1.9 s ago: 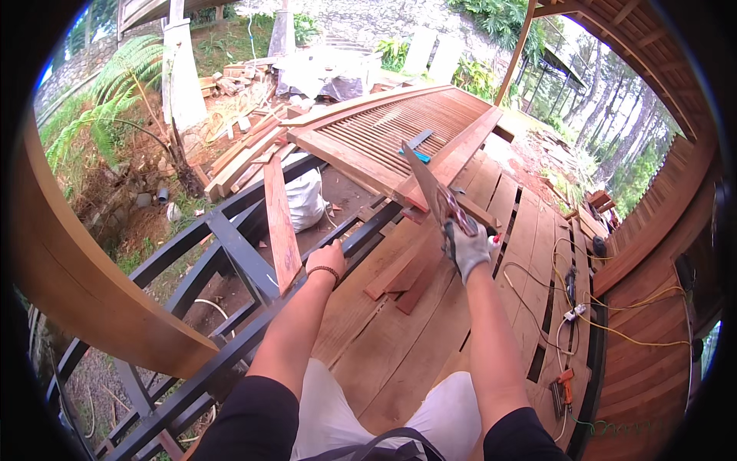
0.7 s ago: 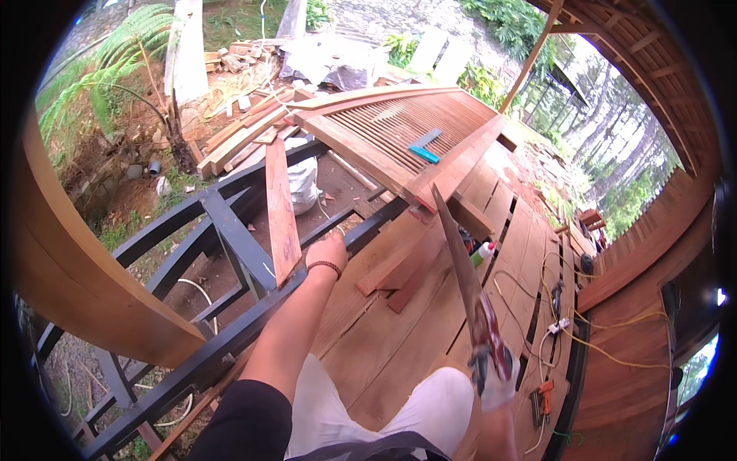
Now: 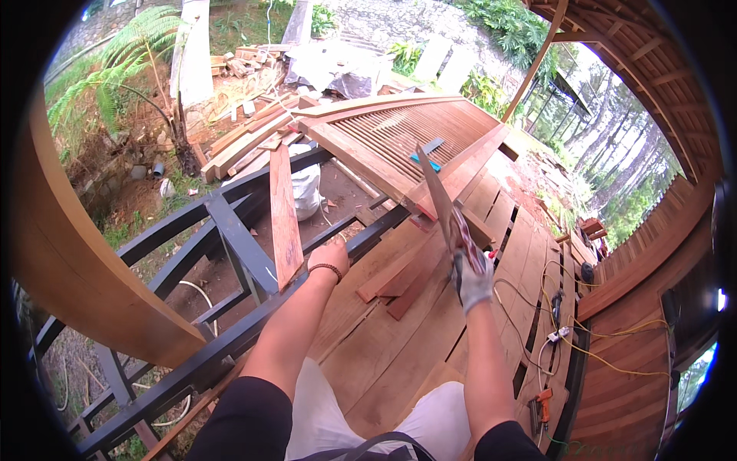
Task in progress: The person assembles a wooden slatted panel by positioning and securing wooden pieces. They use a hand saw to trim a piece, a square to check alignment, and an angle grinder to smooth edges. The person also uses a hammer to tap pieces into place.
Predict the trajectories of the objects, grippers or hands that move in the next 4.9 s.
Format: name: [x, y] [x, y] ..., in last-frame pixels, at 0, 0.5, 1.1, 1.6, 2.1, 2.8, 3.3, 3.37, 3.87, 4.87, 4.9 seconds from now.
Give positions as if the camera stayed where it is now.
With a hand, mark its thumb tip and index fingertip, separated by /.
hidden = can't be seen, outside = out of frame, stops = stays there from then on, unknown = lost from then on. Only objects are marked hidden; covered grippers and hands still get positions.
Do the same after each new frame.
hand saw with reddish handle: [446, 212] [441, 209] [436, 204] [442, 206] [438, 208] [466, 297] [464, 288] [456, 255] [452, 245] [446, 208] [445, 197]
right hand: [459, 254]/[457, 253] [457, 256]/[454, 257] [450, 254]/[449, 257] [457, 255]/[455, 255] [448, 245]/[447, 245] [478, 350]/[473, 349] [474, 345]/[469, 344] [467, 307]/[463, 306] [464, 289]/[461, 291] [462, 268]/[459, 270] [456, 251]/[457, 253]

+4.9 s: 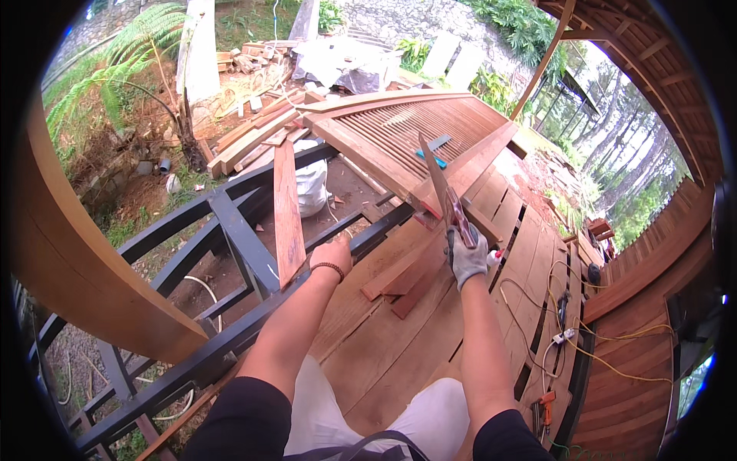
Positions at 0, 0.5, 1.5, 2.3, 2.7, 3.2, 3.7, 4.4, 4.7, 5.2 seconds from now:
hand saw with reddish handle: [444, 194] [438, 189] [437, 193] [451, 233] [463, 284] [459, 263] [441, 229] [434, 245] [439, 194] [439, 208]
left hand: [352, 258]/[341, 246] [350, 255]/[339, 244] [346, 258]/[333, 248] [348, 257]/[337, 246] [350, 259]/[339, 244] [341, 252]/[340, 250] [342, 260]/[332, 249] [328, 256]/[318, 244] [348, 258]/[336, 248] [345, 259]/[331, 247]
right hand: [456, 249]/[456, 251] [449, 225]/[447, 229] [444, 226]/[446, 227] [469, 283]/[462, 286] [477, 331]/[473, 328] [471, 320]/[466, 318] [448, 282]/[447, 283] [446, 293]/[443, 291] [444, 228]/[443, 232] [439, 247]/[443, 246]

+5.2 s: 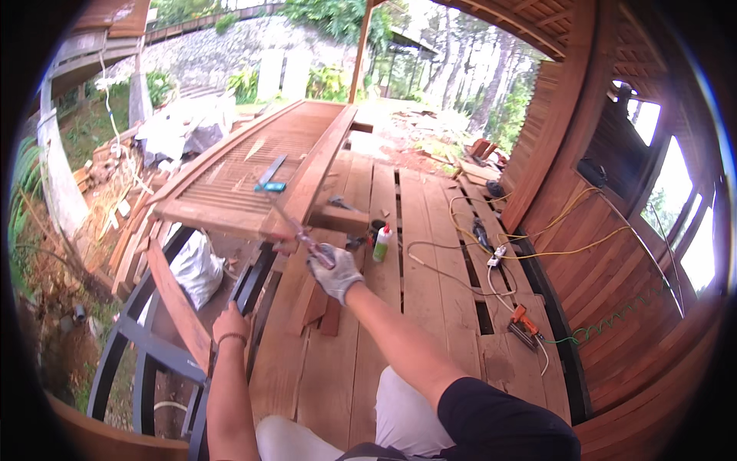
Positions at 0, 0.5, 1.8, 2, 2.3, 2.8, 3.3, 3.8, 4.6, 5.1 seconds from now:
hand saw with reddish handle: [295, 228] [304, 245] [301, 230] [346, 282] [312, 259] [333, 289] [450, 351] [415, 333] [403, 326] [405, 321]
left hand: [250, 315]/[234, 311] [243, 314]/[228, 312] [248, 315]/[234, 309] [252, 315]/[237, 311] [240, 318]/[226, 312] [242, 318]/[227, 315] [236, 313]/[218, 311] [230, 316]/[209, 312] [233, 326]/[214, 326] [239, 327]/[222, 328]
right hand: [312, 262]/[318, 259] [326, 279]/[330, 279] [318, 264]/[323, 264] [379, 338]/[379, 336] [337, 300]/[339, 298] [364, 345]/[369, 339] [455, 367]/[456, 361] [428, 378]/[425, 361] [410, 375]/[409, 357] [412, 357]/[415, 359]

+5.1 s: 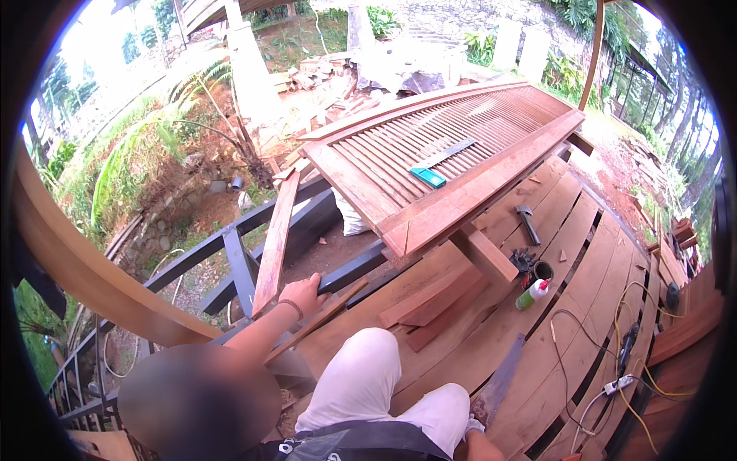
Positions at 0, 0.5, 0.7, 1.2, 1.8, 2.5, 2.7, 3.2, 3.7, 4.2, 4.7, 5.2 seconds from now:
hand saw with reddish handle: [500, 380] [524, 378] [504, 365] [486, 355] [484, 352] [490, 339] [485, 328] [472, 320] stops
reddish-brown wooden plank: [447, 316] [447, 316] [447, 316] [447, 316] [447, 316] [447, 316] [447, 316] [447, 316] [470, 290] [465, 290] [553, 283] [411, 216]
small triangular wood offcut: [395, 236] [395, 236] [395, 236] [405, 241] [391, 234] [370, 317] stops
left hand: [328, 295]/[314, 286] [330, 289]/[318, 263] [376, 279]/[369, 247] [395, 253]/[399, 235] [371, 229]/[370, 224] [420, 214]/[418, 205] [416, 217]/[416, 212] [398, 222]/[402, 213] [403, 222]/[406, 212] [405, 222]/[411, 213] [411, 215]/[410, 200] [438, 231]/[443, 228]
right hand: [469, 416]/[472, 419] [508, 412]/[516, 409] [488, 399]/[497, 397] [472, 395]/[482, 391] [472, 393]/[482, 391] [471, 371]/[478, 368] [459, 364]/[468, 356] [428, 342]/[437, 338] [445, 308]/[451, 315] [454, 303]/[455, 304] [517, 329]/[523, 321] [482, 296]/[490, 267]

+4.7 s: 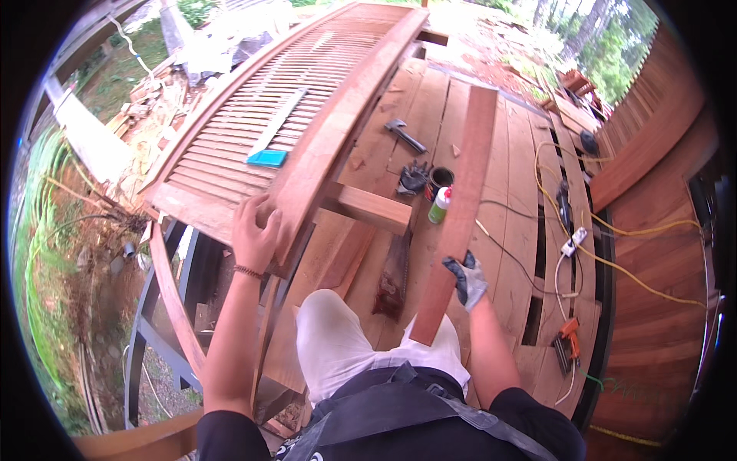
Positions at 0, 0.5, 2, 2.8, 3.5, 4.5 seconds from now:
reddish-brown wooden plank: [463, 211] [257, 244] [225, 210] [202, 222] [193, 227] [195, 220]
left hand: [275, 213]/[266, 197] [307, 223]/[311, 214] [205, 195]/[207, 208] [276, 235]/[274, 217] [284, 256]/[288, 216] [294, 233]/[287, 194]
right hand: [447, 261]/[449, 248] [389, 263]/[383, 229] [432, 314]/[430, 308] [425, 321]/[431, 316] [433, 317]/[441, 315] [412, 291]/[412, 283]

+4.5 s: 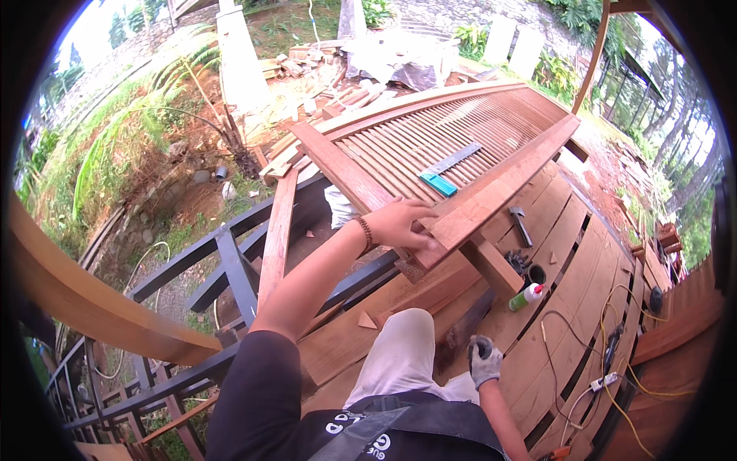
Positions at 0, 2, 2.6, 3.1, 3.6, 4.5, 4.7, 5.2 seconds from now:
reddish-brown wooden plank: [362, 189] [344, 194] [347, 178] [347, 178] [342, 180] [344, 187] [343, 189] [350, 192]
left hand: [430, 248]/[434, 216] [400, 223]/[399, 203] outside outside [354, 184]/[316, 193] [358, 186]/[320, 192] stops
right hand: [474, 345]/[477, 339] [444, 220]/[454, 207] [438, 223]/[448, 209] [452, 232]/[462, 214] [465, 232]/[468, 207] [471, 230]/[471, 203] stops

